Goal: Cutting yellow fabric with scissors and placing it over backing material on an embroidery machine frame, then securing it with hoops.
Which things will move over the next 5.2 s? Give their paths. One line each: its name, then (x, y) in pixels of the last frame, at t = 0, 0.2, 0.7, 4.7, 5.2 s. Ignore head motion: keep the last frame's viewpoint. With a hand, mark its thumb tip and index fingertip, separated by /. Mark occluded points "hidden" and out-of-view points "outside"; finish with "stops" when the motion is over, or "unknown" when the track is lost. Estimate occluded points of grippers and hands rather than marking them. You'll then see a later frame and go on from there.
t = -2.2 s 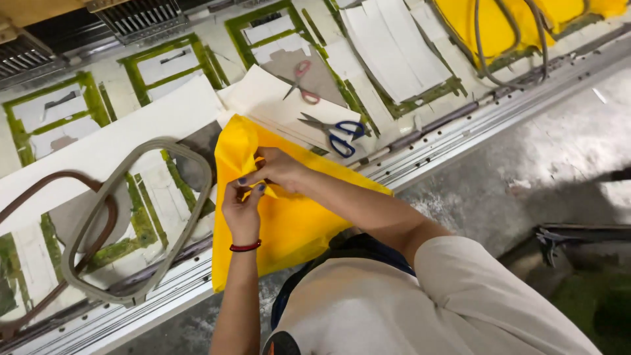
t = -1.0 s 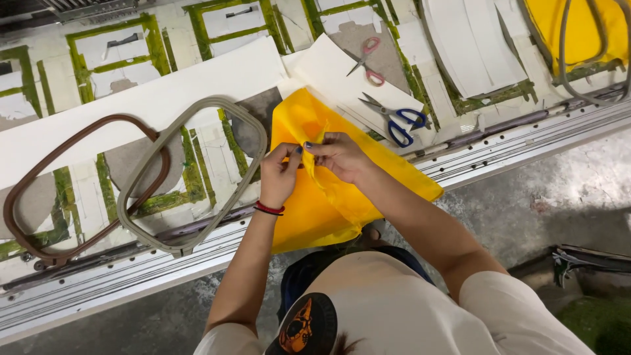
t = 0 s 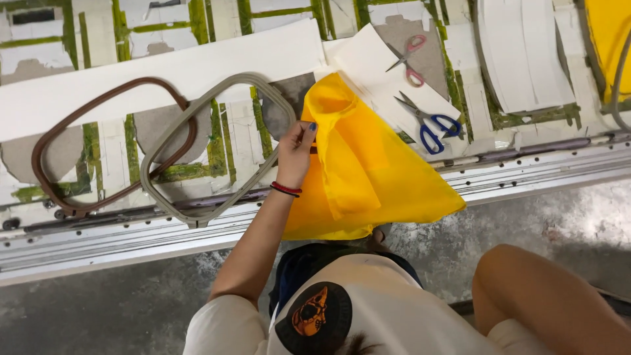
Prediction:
crumpled yellow fabric: (359, 170) (355, 168) (358, 176) (325, 144) (325, 144)
left hand: (313, 123)/(322, 136) (311, 127)/(319, 140) (312, 131)/(317, 144) outside (608, 87)/(608, 83)
right hand: (351, 171)/(352, 163) (352, 170)/(350, 161) (334, 157)/(334, 158) unknown

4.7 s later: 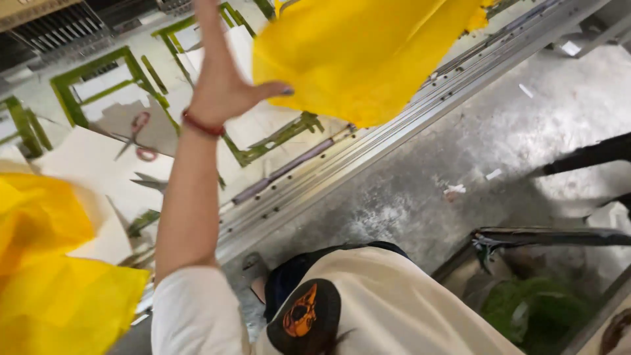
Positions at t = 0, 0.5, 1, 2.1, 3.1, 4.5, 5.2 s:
long yellow fabric sheet: hidden (435, 20) (339, 41) (283, 45) (271, 48) (271, 52) (298, 40)
left hand: (289, 85)/outside (239, 130)/(244, 124) (173, 55)/(170, 51) (230, 137)/(226, 139) (237, 146)/(234, 153) (233, 152)/(236, 162) (231, 149)/(235, 157)

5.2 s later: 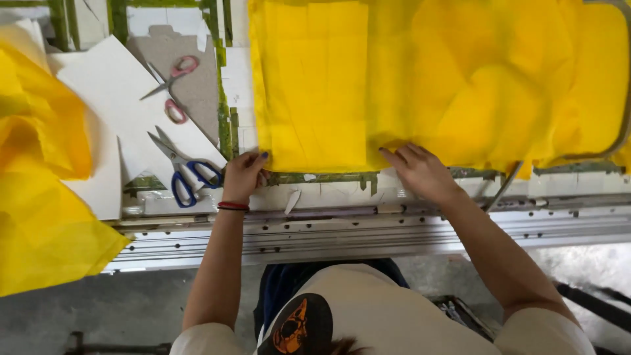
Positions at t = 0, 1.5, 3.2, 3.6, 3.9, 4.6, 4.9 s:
gray inner embroidery hoop: (503, 187) (503, 187) hidden (317, 107) (322, 98) (317, 89) (319, 90)
left hand: (266, 154)/(268, 159) (295, 58)/(275, 26) (413, 153)/(414, 108) (270, 138)/(260, 108) (269, 111)/(271, 92) (274, 123)/(264, 103) (274, 100)/(273, 68)
right hand: (397, 160)/(380, 152) (301, 56)/(305, 21) unknown

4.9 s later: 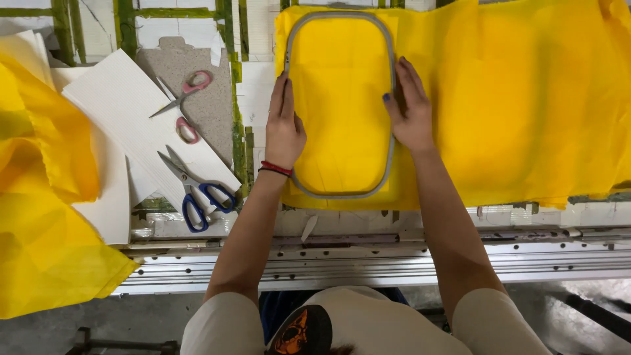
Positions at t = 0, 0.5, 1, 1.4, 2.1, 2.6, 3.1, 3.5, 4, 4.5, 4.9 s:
left hand: (291, 112)/(292, 80) (288, 107)/(287, 79) (286, 24)/(284, 1) (294, 11)/(293, 12) (301, 29)/(306, 6) (292, 35)/(303, 15) (289, 30)/(296, 29) (288, 56)/(294, 28) (291, 70)/(291, 44) (293, 84)/(291, 58) (298, 89)/(292, 68)
right hand: (392, 94)/(398, 67) (389, 90)/(392, 64) (405, 20)/outside (401, 13)/(405, 10) (385, 25)/(382, 5) (384, 29)/(378, 13) (385, 34)/(378, 24) (393, 46)/(384, 28) (392, 59)/(387, 33) (389, 76)/(391, 49) (387, 82)/(395, 67)

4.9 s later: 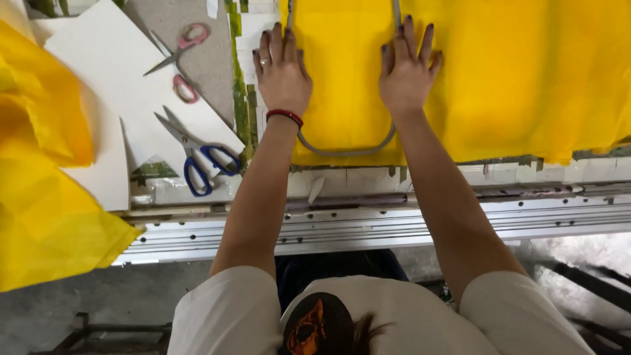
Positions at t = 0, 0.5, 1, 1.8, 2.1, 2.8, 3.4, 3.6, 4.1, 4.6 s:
long yellow fabric sheet: (454, 74) (454, 74) (454, 74) (454, 74) (455, 62) (453, 53) (457, 53) (453, 52) (447, 66) (444, 73)
left hand: (296, 55)/(290, 31) (293, 71)/(290, 63) (307, 80)/(286, 57) (328, 134)/(326, 109) (309, 142)/(319, 144) (316, 140)/(322, 142) (291, 94)/(283, 99) (289, 95)/(284, 98) (289, 89)/(281, 91) (379, 196)/(381, 186)
right hand: (389, 45)/(397, 29) (384, 66)/(398, 47) (370, 72)/(400, 44) (364, 129)/(359, 111) (362, 151)/(358, 149) (350, 147)/(345, 149) (375, 133)/(385, 123) (382, 127)/(399, 122) (402, 141)/(399, 140) (374, 203)/(365, 206)

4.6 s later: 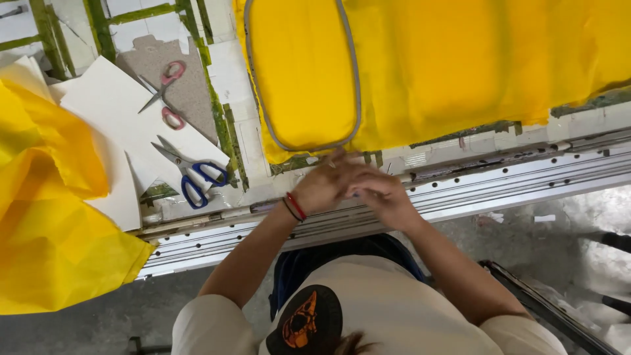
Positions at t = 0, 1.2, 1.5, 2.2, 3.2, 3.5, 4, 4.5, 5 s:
pink-handled scissors: (163, 94) (163, 94) (163, 94) (163, 94) (186, 80) (195, 95) (315, 182) (292, 245) (282, 199)
left hand: (358, 184)/(360, 174) (325, 202)/(331, 207) (253, 285)/(257, 289) (253, 188)/(267, 175) (267, 180)/(272, 180) (265, 181)/(272, 183) (263, 179)/(272, 183) (222, 224)/(233, 230) (200, 228)/(212, 231)
right hand: (350, 190)/(342, 193) (442, 203)/(433, 188) (376, 186)/(364, 178) (261, 194)/(273, 197) (192, 88)/(194, 80) (202, 112)/(220, 105) (323, 185)/(326, 190) (292, 247)/(294, 245) (276, 196)/(284, 203)

